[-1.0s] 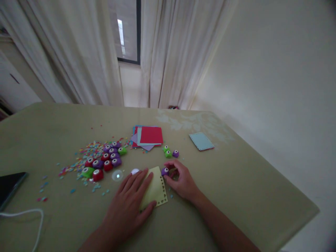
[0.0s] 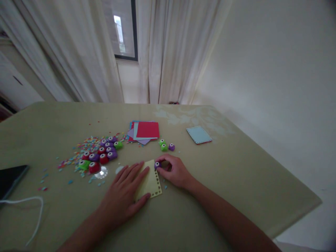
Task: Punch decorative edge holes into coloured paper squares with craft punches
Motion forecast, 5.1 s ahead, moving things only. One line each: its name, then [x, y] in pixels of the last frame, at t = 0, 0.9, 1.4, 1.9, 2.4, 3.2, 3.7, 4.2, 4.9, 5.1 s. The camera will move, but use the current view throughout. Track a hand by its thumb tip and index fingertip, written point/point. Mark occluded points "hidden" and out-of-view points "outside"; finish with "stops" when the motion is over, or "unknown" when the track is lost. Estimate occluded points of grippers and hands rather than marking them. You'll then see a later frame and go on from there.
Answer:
yellow paper square: [147, 181] [149, 191] [149, 212] [150, 213] [150, 211] [151, 210] [149, 210] [149, 210] stops
purple craft punch: [158, 165] [156, 177] [157, 193] [158, 193] [157, 190] [159, 189] [159, 190] [157, 187] stops
left hand: [147, 192]/[149, 169] [154, 203]/[154, 175] [156, 221]/[156, 188] [157, 223]/[157, 188] [158, 222]/[157, 188] [156, 218]/[157, 187] [154, 219]/[155, 189] [155, 219]/[155, 188] [155, 223]/[156, 189] [155, 222]/[157, 190]
right hand: [158, 168]/[155, 163] [154, 174]/[155, 174] [154, 187]/[156, 190] [153, 188]/[155, 189] [152, 185]/[155, 185] [154, 183]/[160, 181] [155, 184]/[160, 186] stops

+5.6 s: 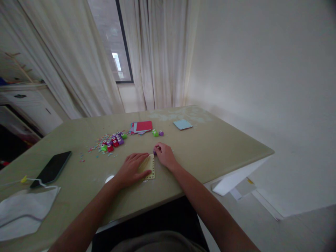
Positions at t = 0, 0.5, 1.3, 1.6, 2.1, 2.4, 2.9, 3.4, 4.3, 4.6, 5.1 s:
yellow paper square: [146, 167] [146, 166] [147, 166] [147, 166] [149, 170] [144, 163] [142, 158] stops
purple craft punch: [155, 152] [153, 146] [162, 141] [161, 135] stops
purple craft punch: [121, 141] [121, 141] [121, 141] [121, 141] [125, 143] [146, 141] [148, 145] [146, 144] [144, 143] stops
left hand: [150, 170]/[150, 155] [150, 170]/[150, 156] [150, 169]/[150, 156] [150, 171]/[150, 157] [148, 175]/[150, 158] [143, 168]/[144, 155] [143, 163]/[141, 148] [144, 165]/[143, 149] [144, 167]/[144, 151] stops
right hand: [154, 149]/[153, 151] [154, 144]/[152, 144] [162, 141]/[160, 140] [159, 136]/[157, 134] [124, 146]/[122, 143] [146, 143]/[145, 143] [150, 151]/[148, 145] [148, 150]/[148, 146] stops

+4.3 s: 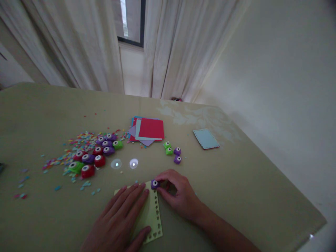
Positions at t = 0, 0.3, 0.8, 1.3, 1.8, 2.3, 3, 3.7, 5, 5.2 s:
yellow paper square: [146, 213] [146, 212] [146, 212] [146, 213] [147, 212] [146, 210] [144, 222] [133, 208] [129, 199] [127, 201]
purple craft punch: [155, 185] [155, 185] [155, 186] [156, 186] [148, 193] [154, 185] [175, 168] stops
green craft punch: [118, 145] [118, 145] [118, 145] [118, 145] [118, 145] [118, 145] [117, 146] [155, 175] [154, 185] [154, 185]
left hand: [146, 224]/[151, 193] [146, 224]/[150, 193] [146, 223]/[151, 193] [145, 223]/[151, 193] [147, 221]/[151, 192] [147, 221]/[150, 193] [144, 231]/[153, 200] [127, 217]/[148, 191] [118, 197]/[130, 179] [101, 183]/[114, 166]
right hand: [157, 188]/[154, 183] [159, 188]/[155, 183] [159, 190]/[154, 184] [160, 190]/[158, 185] [148, 172]/[164, 191] [158, 179]/[161, 180] [122, 149]/[113, 142] [157, 180]/[152, 171] [155, 191]/[151, 182] [155, 191]/[151, 181]

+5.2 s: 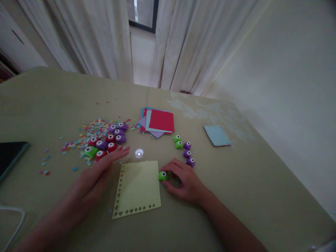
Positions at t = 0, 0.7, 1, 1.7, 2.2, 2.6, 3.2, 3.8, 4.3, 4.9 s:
yellow paper square: [138, 188] [138, 188] [142, 185] [143, 183] [143, 182] [143, 182] [144, 182] [143, 180] [145, 180] [147, 192]
green craft punch: [163, 176] [163, 175] [164, 177] [163, 180] [161, 192] [161, 193] [159, 195] [170, 190] [176, 187] [195, 172]
left hand: [114, 169]/[126, 154] [119, 176]/[132, 162] [142, 200]/[149, 172] [143, 198]/[147, 170] [143, 197]/[146, 168] [143, 196]/[146, 167] [144, 196]/[146, 167] [144, 195]/[145, 168] [144, 194]/[145, 167] [145, 202]/[148, 176]
right hand: [165, 182]/[160, 172] [164, 181]/[160, 172] [166, 184]/[161, 174] [164, 188]/[161, 177] [163, 196]/[159, 190] [163, 200]/[160, 191] [168, 180]/[179, 196] [151, 185]/[168, 206] [165, 185]/[168, 187] [123, 149]/[117, 139]

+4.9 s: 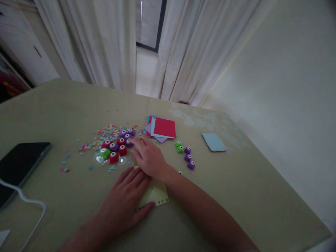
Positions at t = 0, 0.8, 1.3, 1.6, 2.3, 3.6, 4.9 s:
yellow paper square: [152, 192] [152, 181] stops
purple craft punch: [130, 143] [170, 178] [170, 177] [169, 179] [166, 183] [166, 185] hidden
left hand: [151, 200]/[154, 176] [150, 193]/[153, 170] stops
right hand: [133, 151]/[129, 142] [171, 183]/[167, 175] [169, 182]/[167, 174] [169, 184]/[166, 177] [167, 187]/[163, 181] [167, 183]/[167, 173] [165, 158]/[165, 157]

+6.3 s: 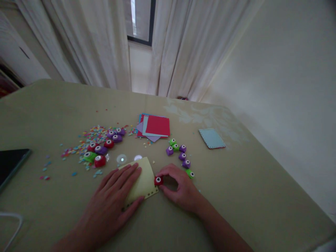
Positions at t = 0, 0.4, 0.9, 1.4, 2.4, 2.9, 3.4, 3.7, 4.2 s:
yellow paper square: [142, 181] [141, 181] [142, 181] [140, 182] [141, 184] [136, 185] [141, 207] [141, 206] [144, 203]
red craft punch: [159, 181] [155, 182] [154, 183] [147, 187] [147, 163] [178, 165] stops
left hand: [140, 194]/[143, 170] [140, 197]/[144, 171] [141, 198]/[144, 171] [141, 196]/[144, 171] [141, 196]/[144, 171] [138, 188]/[140, 176] [145, 200]/[149, 192] [145, 201]/[149, 193] [145, 203]/[150, 195]
right hand: [161, 187]/[156, 179] [156, 188]/[152, 180] [155, 187]/[153, 178] [144, 171]/[159, 191] [140, 163]/[140, 162] [172, 161]/[171, 159] [152, 190]/[156, 182] [155, 187]/[155, 186] [156, 186]/[156, 186]

